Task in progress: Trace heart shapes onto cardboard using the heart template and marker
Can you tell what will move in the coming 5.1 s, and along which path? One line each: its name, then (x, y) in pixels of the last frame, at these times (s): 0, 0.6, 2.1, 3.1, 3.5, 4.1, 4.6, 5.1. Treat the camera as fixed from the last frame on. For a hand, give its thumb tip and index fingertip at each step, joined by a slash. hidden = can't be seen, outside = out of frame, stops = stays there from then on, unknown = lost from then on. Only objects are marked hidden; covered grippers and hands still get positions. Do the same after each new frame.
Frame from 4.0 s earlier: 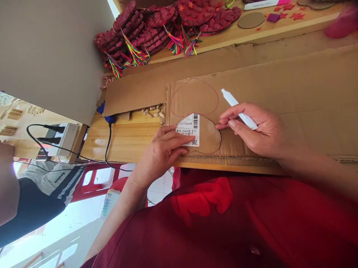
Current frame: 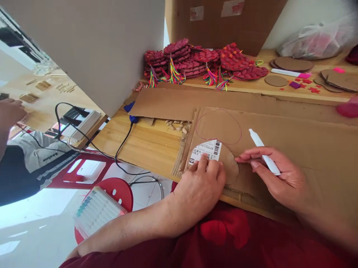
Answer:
white marker: (265, 153) (247, 131) (184, 144) (186, 141) (187, 141) (198, 131) (207, 127) (212, 126)
left hand: (214, 176)/(220, 163) (221, 174)/(219, 166) (218, 175)/(220, 170) (218, 173)/(219, 168) (218, 174)/(219, 167) (217, 174)/(217, 171) (218, 173)/(218, 168) (218, 174)/(220, 164)
right hand: (250, 160)/(244, 154) (232, 135)/(225, 130) (179, 149)/(184, 150) (182, 145)/(186, 147) (182, 145)/(186, 146) (192, 135)/(196, 137) (200, 131)/(204, 135) (206, 129)/(211, 134)

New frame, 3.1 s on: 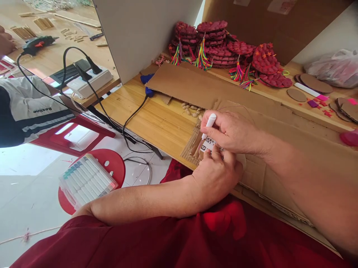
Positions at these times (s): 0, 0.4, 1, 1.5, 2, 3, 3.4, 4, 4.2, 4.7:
white marker: (209, 126) (209, 126) (221, 120) (231, 118) (236, 118) (250, 123) (257, 128) (255, 126) (262, 132) (277, 160)
left hand: (229, 165)/(227, 161) (228, 165)/(228, 160) (227, 165)/(226, 164) (227, 165)/(226, 161) (227, 166)/(228, 158) (222, 162)/(228, 154) (222, 162)/(227, 154) (221, 163)/(226, 155) (221, 163)/(227, 155) (224, 165)/(227, 153)
right hand: (203, 129)/(206, 132) (203, 129)/(206, 132) (213, 122)/(217, 126) (222, 121)/(225, 126) (229, 120)/(232, 126) (242, 123)/(245, 128) (249, 127)/(251, 133) (248, 127)/(249, 131) (253, 133)/(253, 137) (268, 158)/(265, 164)

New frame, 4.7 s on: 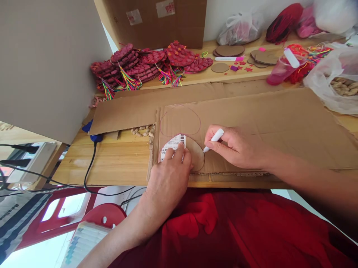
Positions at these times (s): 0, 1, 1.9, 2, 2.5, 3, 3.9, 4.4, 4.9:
white marker: (214, 139) (217, 143) (220, 159) (220, 160) (219, 149) (219, 162) (218, 163) (212, 173) (195, 175)
left hand: (187, 164)/(186, 151) (187, 163)/(187, 152) (183, 160)/(189, 149) (182, 159)/(190, 149) (184, 159)/(192, 151) (185, 161)/(192, 151) (186, 160)/(193, 151) stops
right hand: (206, 142)/(209, 147) (208, 145)/(211, 150) (212, 161)/(218, 167) (212, 162)/(217, 168) (210, 151)/(216, 156) (211, 162)/(215, 168) (209, 164)/(213, 170) (203, 176)/(207, 180) (187, 178)/(192, 182)

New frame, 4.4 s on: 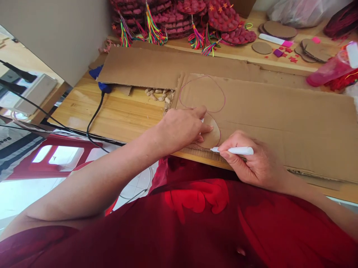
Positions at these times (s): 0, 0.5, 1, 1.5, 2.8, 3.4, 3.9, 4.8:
white marker: (233, 150) (214, 147) (207, 154) (210, 152) (232, 153) (219, 155) (227, 157) (198, 151)
left hand: (200, 136)/(207, 130) (202, 134)/(203, 133) (195, 132)/(204, 137) (195, 131)/(207, 134) (197, 131)/(211, 131) (197, 133)/(210, 131) (197, 133)/(211, 130) (196, 132)/(200, 138)
right hand: (222, 151)/(223, 156) (205, 149)/(208, 154) (197, 155)/(200, 160) (201, 155)/(202, 158) (222, 154)/(222, 157) (209, 157)/(212, 161) (216, 158)/(217, 160) (189, 155)/(190, 157)

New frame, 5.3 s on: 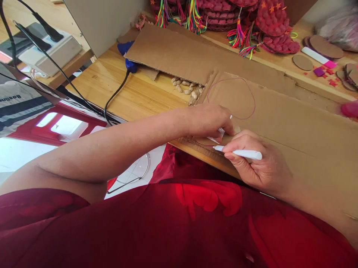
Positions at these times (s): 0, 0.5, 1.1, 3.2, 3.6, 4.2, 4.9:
white marker: (238, 153) (235, 152) (217, 149) (207, 145) (200, 141) (229, 146) (280, 128)
left hand: (217, 134)/(225, 141) (218, 134)/(223, 141) (220, 131)/(218, 139) unknown
right hand: (226, 153)/(227, 156) (223, 152)/(224, 155) (205, 152)/(210, 156) (196, 144)/(197, 147) (190, 141)/(193, 146) (215, 147)/(215, 149) (254, 144)/(260, 129)

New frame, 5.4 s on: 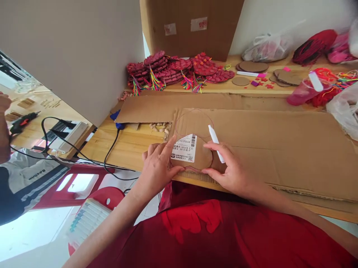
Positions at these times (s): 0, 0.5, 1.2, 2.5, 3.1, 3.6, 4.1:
white marker: (216, 144) (254, 136) (273, 142) (262, 144) (261, 145) (256, 144) (253, 144)
cardboard heart template with label: (191, 153) (222, 154) (245, 159) (233, 159) stops
left hand: (179, 164)/(177, 135) (201, 170)/(202, 140) (169, 154)/(164, 135) (213, 181)/(226, 176) (201, 164)/(210, 155) (204, 166)/(210, 150) (210, 172)/(215, 152)
right hand: (205, 167)/(205, 147) (236, 148)/(239, 136) (257, 155)/(256, 148) (247, 159)/(247, 149) (245, 162)/(245, 150) (238, 169)/(241, 150) (235, 172)/(239, 148)

